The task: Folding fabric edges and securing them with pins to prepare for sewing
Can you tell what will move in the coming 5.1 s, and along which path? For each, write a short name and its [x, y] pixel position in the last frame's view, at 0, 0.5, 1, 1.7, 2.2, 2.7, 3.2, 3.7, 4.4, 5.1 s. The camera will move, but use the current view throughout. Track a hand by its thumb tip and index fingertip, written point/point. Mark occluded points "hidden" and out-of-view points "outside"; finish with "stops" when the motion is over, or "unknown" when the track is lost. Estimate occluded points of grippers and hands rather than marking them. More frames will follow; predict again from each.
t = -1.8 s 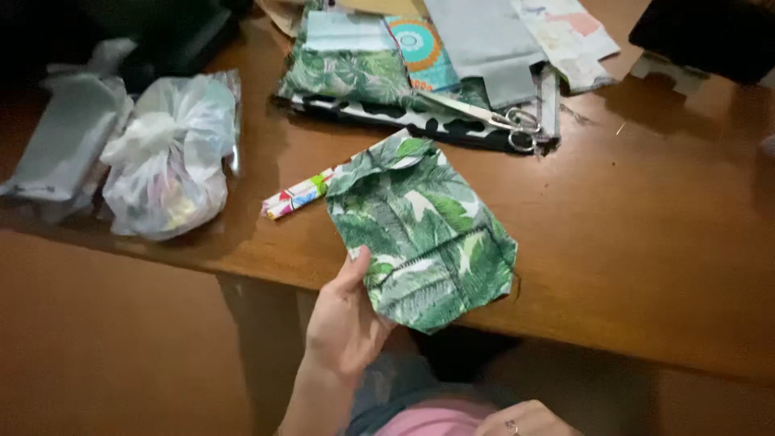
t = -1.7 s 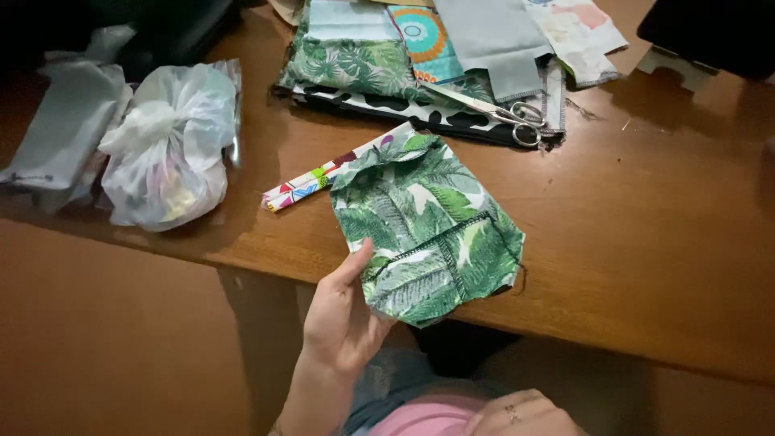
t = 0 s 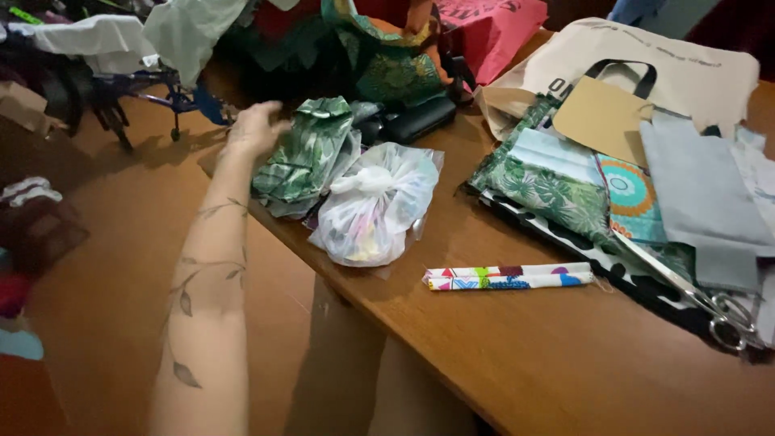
green leaf-print fabric pouch: [303, 155] [307, 153] [351, 162] stops
colorful folded fabric strap: [509, 277] [509, 277] [509, 277] [509, 277] [539, 277] [629, 333] [594, 255] [554, 285] [562, 295] [618, 261]
left hand: [290, 128]/[278, 105] [355, 167]/[347, 130] [490, 189]/[501, 136] [627, 287]/[619, 289] [550, 298]/[549, 272] [636, 331]/[627, 332] [570, 257]/[554, 258] [561, 278]/[553, 256] [566, 289]/[563, 269] [637, 199]/[680, 194]

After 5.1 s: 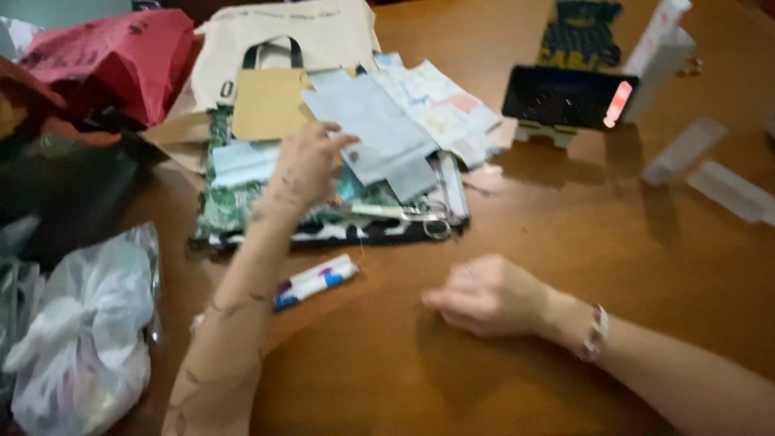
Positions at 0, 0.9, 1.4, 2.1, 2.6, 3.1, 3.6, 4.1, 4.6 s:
gray and pastel-print unfinished pouch: [400, 125] [304, 96] [398, 202] [387, 285] [382, 292] [385, 286] [414, 329] outside outside
left hand: [335, 161]/[359, 139] [203, 31]/[228, 32] [271, 107]/[286, 97] [389, 229]/[369, 222] [377, 235]/[361, 248] [370, 223]/[352, 235] [354, 283]/[339, 290] outside/[356, 434] outside/[409, 378]
right hand: [441, 304]/[432, 296] [457, 274]/[450, 266] [482, 243]/[486, 206] [475, 238]/[462, 202] [475, 237]/[466, 210] [521, 213]/[485, 224] [533, 343]/[524, 326] outside [465, 432]/[491, 413]

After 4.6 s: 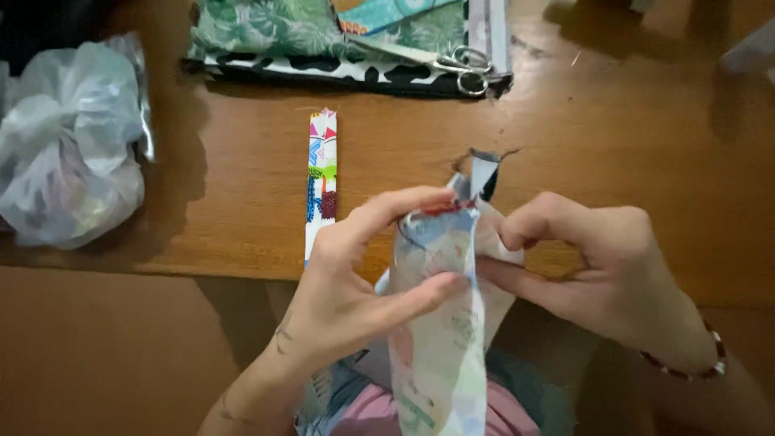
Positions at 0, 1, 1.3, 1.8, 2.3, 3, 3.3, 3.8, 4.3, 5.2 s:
gray and pastel-print unfinished pouch: [442, 291] [456, 305] [460, 321] [454, 321] [462, 324] [470, 330] [469, 330] [470, 332] [468, 331] [467, 310]
left hand: [461, 282]/[448, 198] [422, 245]/[425, 228] [407, 188]/[411, 190] unknown
right hand: [485, 274]/[520, 256] [500, 272]/[518, 242] [519, 288]/[518, 289] [511, 338]/[477, 340] [514, 332]/[491, 333] [530, 283]/[547, 281] [525, 282]/[529, 273] [517, 303]/[526, 283] [503, 344]/[507, 330] [509, 365]/[508, 307]

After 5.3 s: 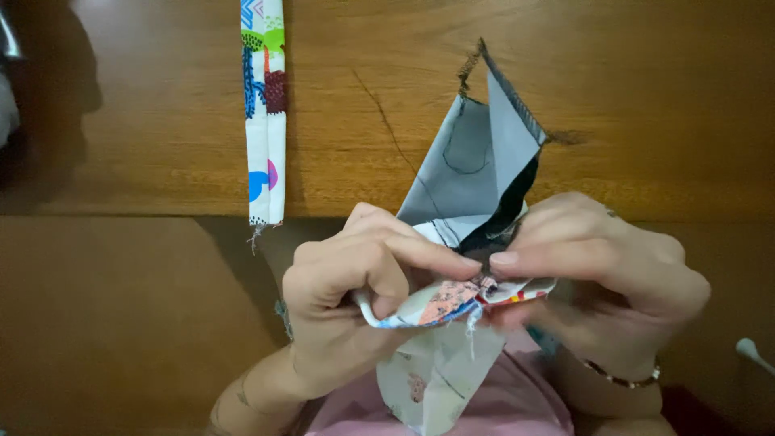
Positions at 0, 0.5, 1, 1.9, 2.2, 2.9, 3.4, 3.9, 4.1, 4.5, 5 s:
gray and pastel-print unfinished pouch: [460, 254] [445, 284] [434, 262] [434, 256] [422, 263] [399, 346] [428, 358] [446, 364] [438, 359] [456, 360] [463, 363]
left hand: [454, 301]/[375, 321] [360, 377]/[357, 391] [421, 304]/[348, 322] [414, 287]/[439, 271] outside/[424, 352] [394, 402]/[404, 291] outside/[408, 377] outside/[414, 415] outside/[432, 414] outside/[428, 410] outside/[441, 412]
right hand: [501, 317]/[505, 254] [536, 412]/[491, 381] [502, 252]/[507, 258] [492, 263]/[507, 251] [500, 339]/[477, 328] outside outside outside/[509, 370] outside/[469, 357] outside/[538, 376] [523, 434]/[540, 376]

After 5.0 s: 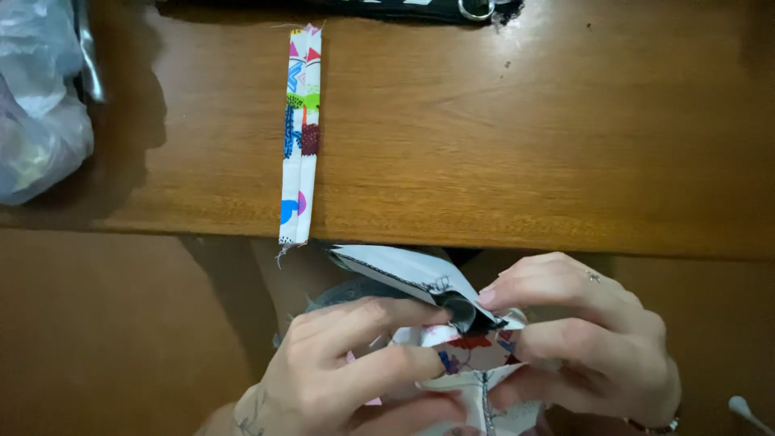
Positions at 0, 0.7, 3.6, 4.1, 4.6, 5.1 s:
gray and pastel-print unfinished pouch: [454, 337] [422, 321] [409, 384] [354, 373] [356, 370] [347, 364]
left hand: [457, 410]/[437, 370] [434, 429]/[463, 393] [375, 417]/outside [255, 428]/outside [298, 413]/outside [268, 418]/outside
right hand: [502, 396]/[515, 351] [552, 420]/[532, 380] [477, 399]/[468, 374] [425, 370]/[413, 346] [417, 371]/[409, 357] [415, 364]/[412, 351]

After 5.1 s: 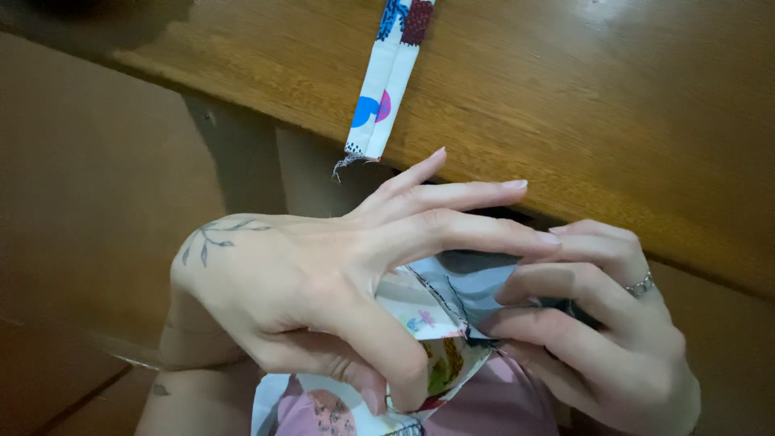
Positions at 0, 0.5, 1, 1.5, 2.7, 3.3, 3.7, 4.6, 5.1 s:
gray and pastel-print unfinished pouch: [436, 325] [437, 324] [450, 329] [542, 346] [657, 189] [730, 98] outside [722, 52] [684, 86]
left hand: [377, 390]/[398, 411] [393, 386]/[401, 407] [431, 365]/[444, 363] [540, 303]/[537, 286] outside [738, 14]/[715, 0] outside outside [628, 89]/[619, 20]
right hand: [506, 344]/[495, 324] [504, 336]/[497, 322] [523, 328]/[505, 309] [670, 309]/[665, 258] outside outside/[767, 2] [756, 119]/outside [765, 70]/[740, 84] [693, 106]/[702, 129]

